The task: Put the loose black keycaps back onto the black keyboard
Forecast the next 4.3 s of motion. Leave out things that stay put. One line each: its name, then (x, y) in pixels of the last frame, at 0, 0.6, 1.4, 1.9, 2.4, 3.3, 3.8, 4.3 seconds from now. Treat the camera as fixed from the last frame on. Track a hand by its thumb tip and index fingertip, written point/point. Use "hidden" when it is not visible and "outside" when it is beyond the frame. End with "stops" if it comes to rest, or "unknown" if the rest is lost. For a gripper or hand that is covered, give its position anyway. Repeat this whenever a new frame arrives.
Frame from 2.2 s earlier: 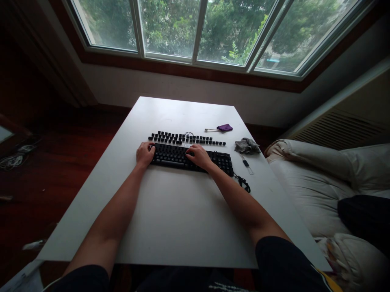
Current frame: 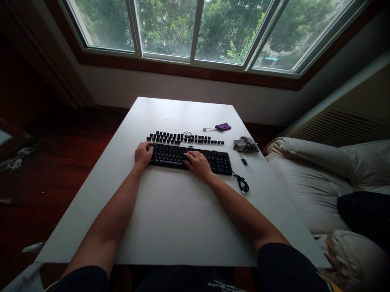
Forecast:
black keycap: (182, 140) (182, 140) (179, 139) (178, 143) (179, 152) stops
right hand: (186, 162)/(183, 155) (185, 162)/(182, 155) (179, 144)/(178, 141) (180, 145)/(178, 143) (180, 154)/(178, 153) stops

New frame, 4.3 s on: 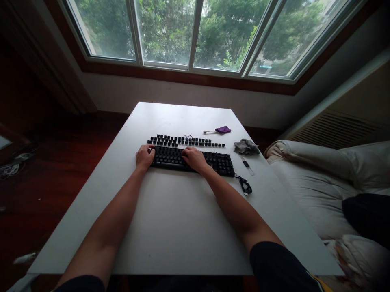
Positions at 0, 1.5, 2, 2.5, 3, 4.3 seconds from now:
right hand: (183, 157)/(182, 156) (186, 158)/(182, 157) (183, 151)/(181, 150) (176, 146)/(175, 145) (175, 146)/(174, 145) (178, 148)/(177, 147)

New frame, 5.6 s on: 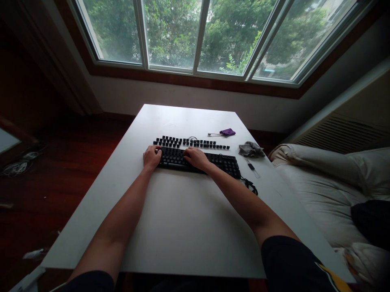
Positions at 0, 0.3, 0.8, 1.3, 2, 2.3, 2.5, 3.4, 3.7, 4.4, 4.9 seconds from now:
black keycap: hidden hidden (180, 143) (180, 143) (180, 143) (180, 143) (181, 144) (185, 152) (184, 154) stops
left hand: (159, 151)/(161, 148) (160, 151)/(161, 148) (160, 151)/(161, 148) (160, 151)/(161, 148) (179, 149)/(180, 147) (182, 147)/(184, 146) (182, 147)/(184, 145) (186, 155)/(189, 153) (186, 157)/(187, 155) (184, 155)/(185, 154) (183, 153)/(184, 154)
right hand: (185, 157)/(185, 156) (185, 157)/(184, 155) (188, 155)/(184, 148) (178, 171)/(180, 156) (185, 168)/(186, 156) (191, 163)/(189, 154) (191, 164)/(188, 156) (195, 158)/(192, 155) (195, 158)/(192, 155) stops

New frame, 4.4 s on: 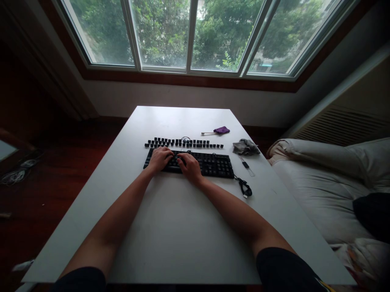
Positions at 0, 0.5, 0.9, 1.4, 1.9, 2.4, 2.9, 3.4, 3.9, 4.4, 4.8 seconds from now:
left hand: (172, 156)/(173, 156) (171, 155)/(173, 155) (171, 155)/(173, 156) (172, 158)/(173, 157) (164, 153)/(167, 152) (161, 152)/(163, 150) (167, 151)/(169, 148) (166, 146)/(169, 146) (168, 146)/(170, 147) stops
right hand: (179, 159)/(177, 156) (178, 160)/(176, 156) (178, 160)/(175, 156) (178, 161)/(175, 157) (171, 167)/(169, 158) (164, 173)/(166, 158) (167, 174)/(167, 160) (171, 172)/(169, 160) (171, 172)/(169, 161) (172, 172)/(169, 161) (175, 166)/(173, 158)

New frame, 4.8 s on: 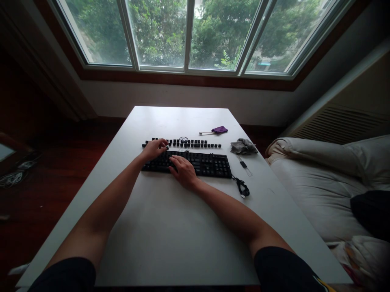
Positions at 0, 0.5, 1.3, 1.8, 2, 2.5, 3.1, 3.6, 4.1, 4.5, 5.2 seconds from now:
black keycap: hidden hidden hidden hidden (159, 144) (159, 144) (159, 144) (156, 145) (160, 150) (159, 155) (160, 155)
left hand: (165, 149)/(168, 146) (166, 155)/(168, 156) (164, 152)/(167, 153) (145, 149)/(148, 149) (145, 149)/(147, 149) (139, 148)/(142, 147) (139, 149)/(143, 148) (139, 149)/(142, 148) (140, 149)/(143, 148) stops
right hand: (171, 167)/(169, 159) (171, 166)/(169, 158) (171, 167)/(169, 158) (164, 172)/(163, 158) (158, 171)/(158, 156) (153, 172)/(157, 156) (156, 148)/(156, 146) (156, 148)/(155, 147) (160, 153)/(157, 152) (158, 158)/(159, 157) (157, 158)/(158, 156)

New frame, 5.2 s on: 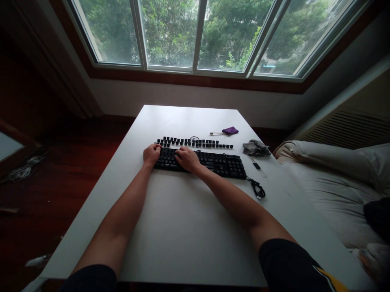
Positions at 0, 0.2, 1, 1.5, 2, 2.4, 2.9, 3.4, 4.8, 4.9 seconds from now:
black keycap: hidden (169, 143) (169, 143) (169, 143) (169, 142) (173, 144) (174, 152) (173, 152) hidden hidden
right hand: (176, 156)/(175, 154) (172, 160)/(172, 148) (171, 169)/(170, 157) (174, 148)/(172, 147) (170, 147)/(170, 144) (174, 147)/(173, 145) (175, 155)/(175, 155) (175, 156)/(175, 155) (174, 176)/(173, 161) (180, 177)/(178, 163)

